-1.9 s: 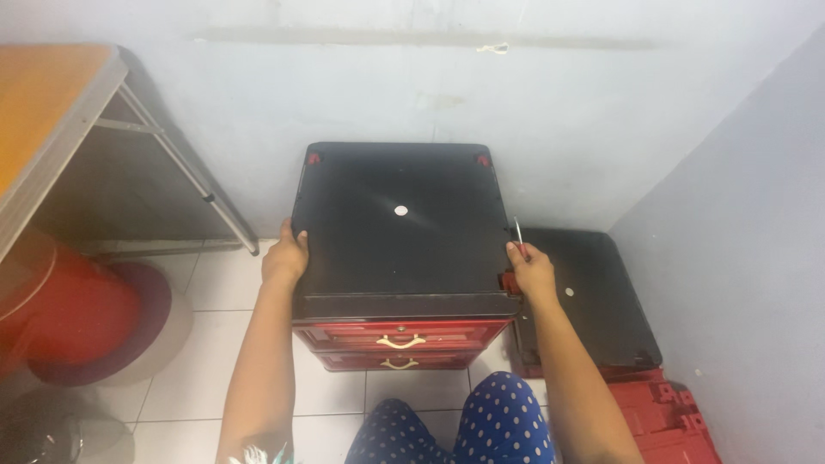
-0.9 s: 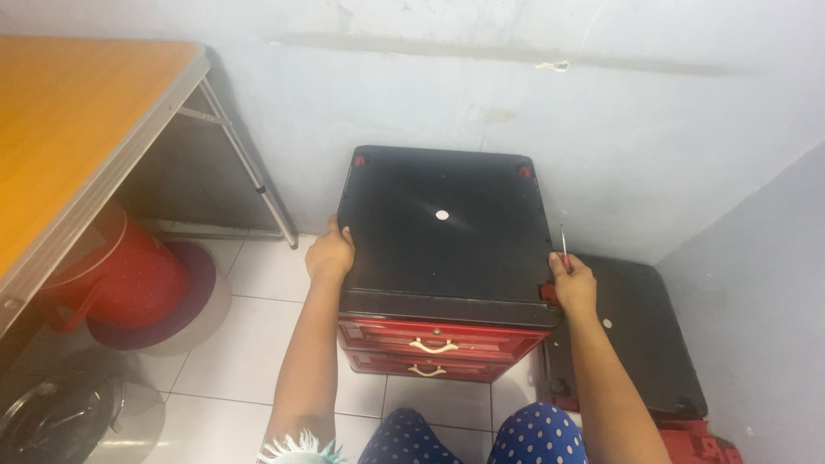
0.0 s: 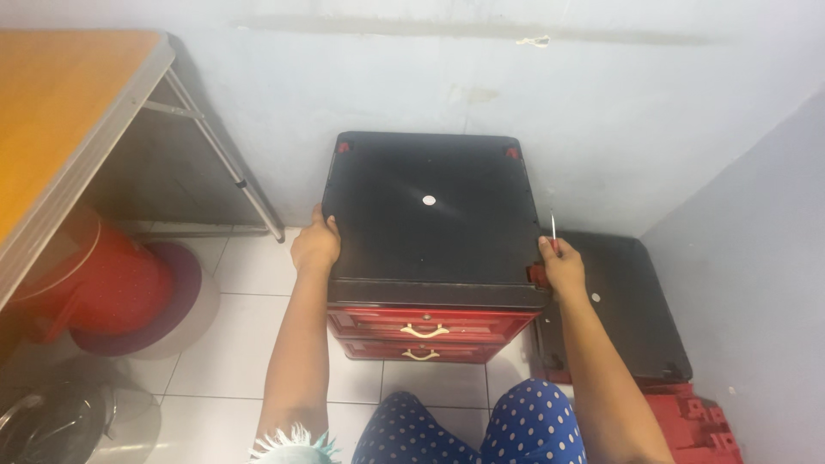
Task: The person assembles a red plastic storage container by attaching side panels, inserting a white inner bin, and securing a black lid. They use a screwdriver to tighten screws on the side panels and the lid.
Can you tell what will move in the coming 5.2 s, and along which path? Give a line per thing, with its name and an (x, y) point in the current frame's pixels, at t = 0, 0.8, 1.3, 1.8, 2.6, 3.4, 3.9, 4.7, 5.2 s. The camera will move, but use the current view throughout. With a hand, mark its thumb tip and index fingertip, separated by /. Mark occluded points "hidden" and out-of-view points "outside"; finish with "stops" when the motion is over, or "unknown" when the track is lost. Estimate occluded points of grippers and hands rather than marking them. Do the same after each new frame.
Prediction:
screwdriver with dark and red handle: (556, 242) (560, 289) (586, 295) (588, 279) (577, 275) (563, 271) (560, 269) (566, 272) (562, 261)
left hand: (331, 219)/(316, 206) (499, 267)/(490, 239) stops
right hand: (543, 241)/(543, 245) (557, 279)/(546, 278) (604, 312)/(594, 287) (607, 282)/(627, 261) (582, 284)/(579, 249) (561, 279)/(555, 262) (556, 279)/(558, 263) (557, 272)/(555, 254) (568, 259)/(556, 247)

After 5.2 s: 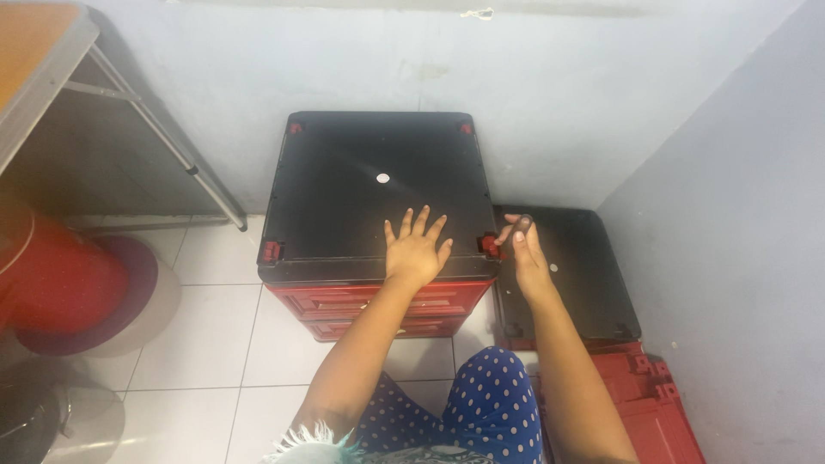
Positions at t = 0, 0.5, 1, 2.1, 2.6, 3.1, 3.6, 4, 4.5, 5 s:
screwdriver with dark and red handle: (513, 236) (513, 245) (513, 228) (244, 221) (236, 232) (233, 231) (242, 231) (241, 231) (250, 227) (301, 191)
left hand: (448, 243)/(442, 216) (446, 241)/(440, 215) (447, 242)/(439, 216) (266, 260)/(252, 233) stops
right hand: (519, 233)/(508, 222) (505, 243)/(510, 230) (505, 219)/(509, 210) (233, 218)/(231, 204) (225, 240)/(230, 226) (230, 246)/(222, 226) (231, 248)/(230, 234) (240, 246)/(234, 219) (241, 246)/(241, 222) (289, 198)/(290, 184)

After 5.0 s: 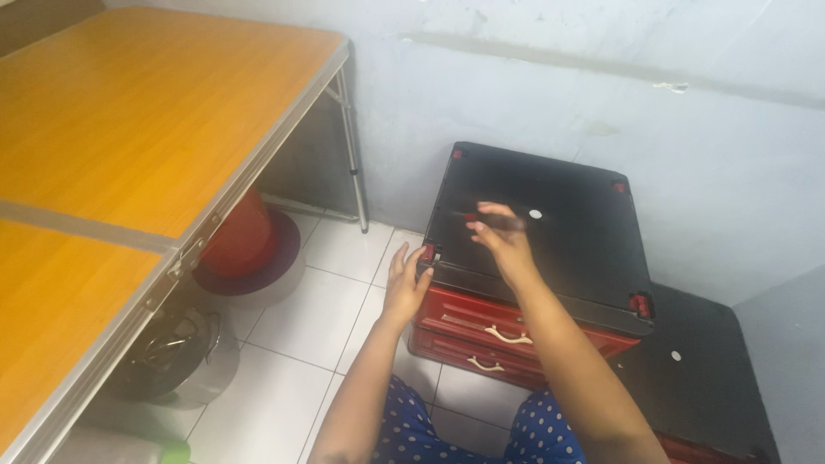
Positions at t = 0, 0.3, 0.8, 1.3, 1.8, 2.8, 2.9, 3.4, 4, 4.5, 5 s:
screwdriver with dark and red handle: (490, 220) (580, 260) (594, 280) (646, 292) (795, 411) outside outside outside outside outside (806, 395)
red plastic side panel: (696, 452) (696, 452) (696, 452) (696, 452) (696, 452) outside outside outside outside (824, 301) (750, 210)
left hand: (430, 271)/(422, 246) (507, 282)/(505, 251) (553, 298)/(540, 264) (620, 306)/(607, 285) (643, 326)/(632, 300) outside outside outside (701, 439)/(707, 420) (677, 315)/(671, 294) (625, 268)/(619, 257)
right hand: (479, 224)/(480, 213) (555, 281)/(562, 259) (572, 300)/(578, 280) (626, 303)/(635, 287) (803, 413)/(800, 399) outside outside outside outside (818, 407)/(809, 402) (730, 321)/(761, 302)

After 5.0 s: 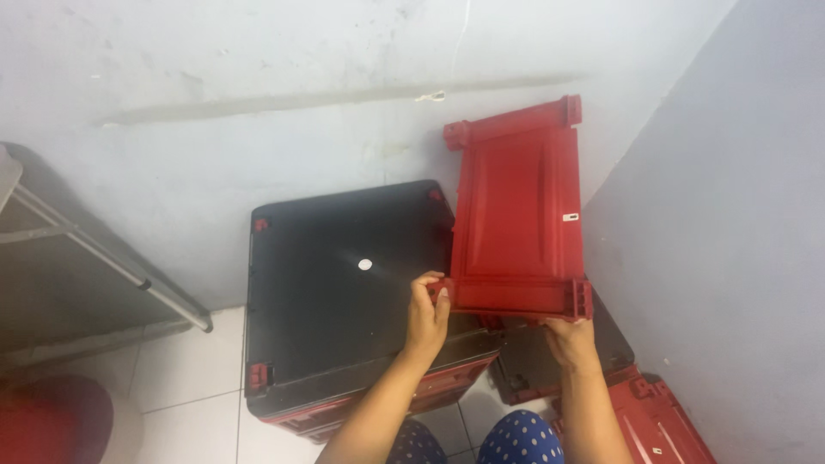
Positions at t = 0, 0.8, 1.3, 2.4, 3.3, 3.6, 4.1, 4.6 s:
screwdriver with dark and red handle: (619, 347) (559, 318) (573, 299) (542, 295) (539, 296) stops
red plastic side panel: (518, 213) (511, 207) (519, 205) (489, 223) stops
left hand: (444, 293)/(436, 282) (476, 320)/(464, 299) (474, 315)/(469, 292) (483, 321)/(478, 307) (484, 322)/(480, 305) (483, 322)/(480, 307) (476, 319)/(481, 308) (473, 323)/(479, 306)
right hand: (544, 312)/(563, 281) (515, 312)/(527, 294) (539, 296)/(545, 287) (511, 299)/(516, 266) (510, 298)/(514, 269) stops

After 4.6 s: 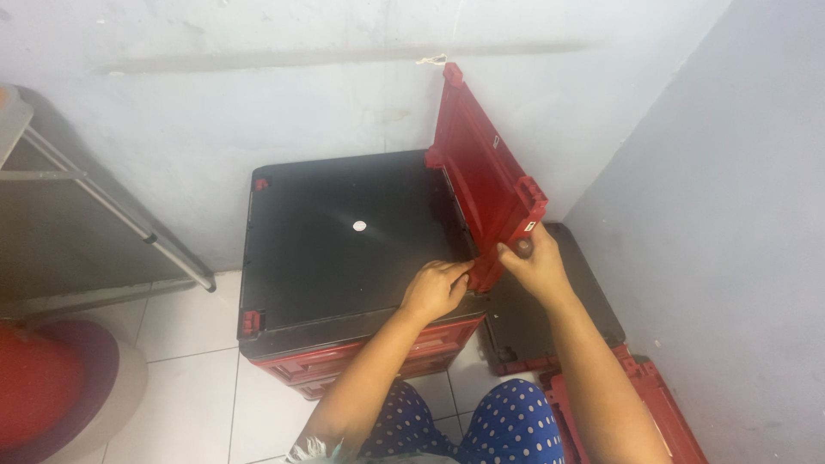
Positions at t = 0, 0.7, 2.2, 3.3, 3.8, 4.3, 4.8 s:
screwdriver with dark and red handle: (522, 247) (519, 247) (521, 269) (508, 286) (510, 286) (510, 287) (499, 283)
left hand: (464, 276)/(470, 262) (471, 287)/(473, 257) (471, 287)/(477, 268) (472, 287)/(478, 270) (475, 282)/(480, 267) (474, 286)/(481, 266) (446, 256)/(453, 235)
right hand: (502, 246)/(508, 224) (504, 245)/(519, 225) (500, 265)/(511, 238) (488, 281)/(490, 270) (491, 278)/(495, 266) (492, 283)/(495, 272) (509, 296)/(504, 285)

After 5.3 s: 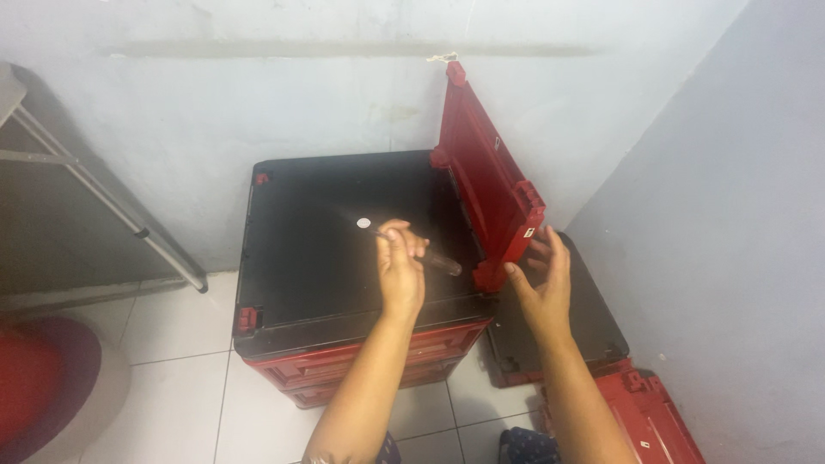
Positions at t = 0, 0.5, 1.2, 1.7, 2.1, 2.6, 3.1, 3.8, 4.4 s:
screwdriver with dark and red handle: (419, 253) (475, 248) (471, 254) (469, 250) (467, 248) (465, 245) (465, 251) (465, 213) (467, 134)
left hand: (390, 232)/(406, 231) (468, 218)/(478, 234) (470, 225)/(475, 242) (464, 217)/(474, 232) (473, 217)/(481, 234) (451, 222)/(463, 239) (458, 235)/(470, 233) (464, 189)/(475, 203) (473, 122)/(475, 149)
right hand: (512, 263)/(538, 236) (506, 267)/(508, 254) (505, 267)/(507, 259) (503, 265)/(505, 260) (502, 267)/(505, 261) (477, 277)/(501, 245) (474, 275)/(486, 256) (558, 196)/(519, 214) (543, 171)/(502, 173)

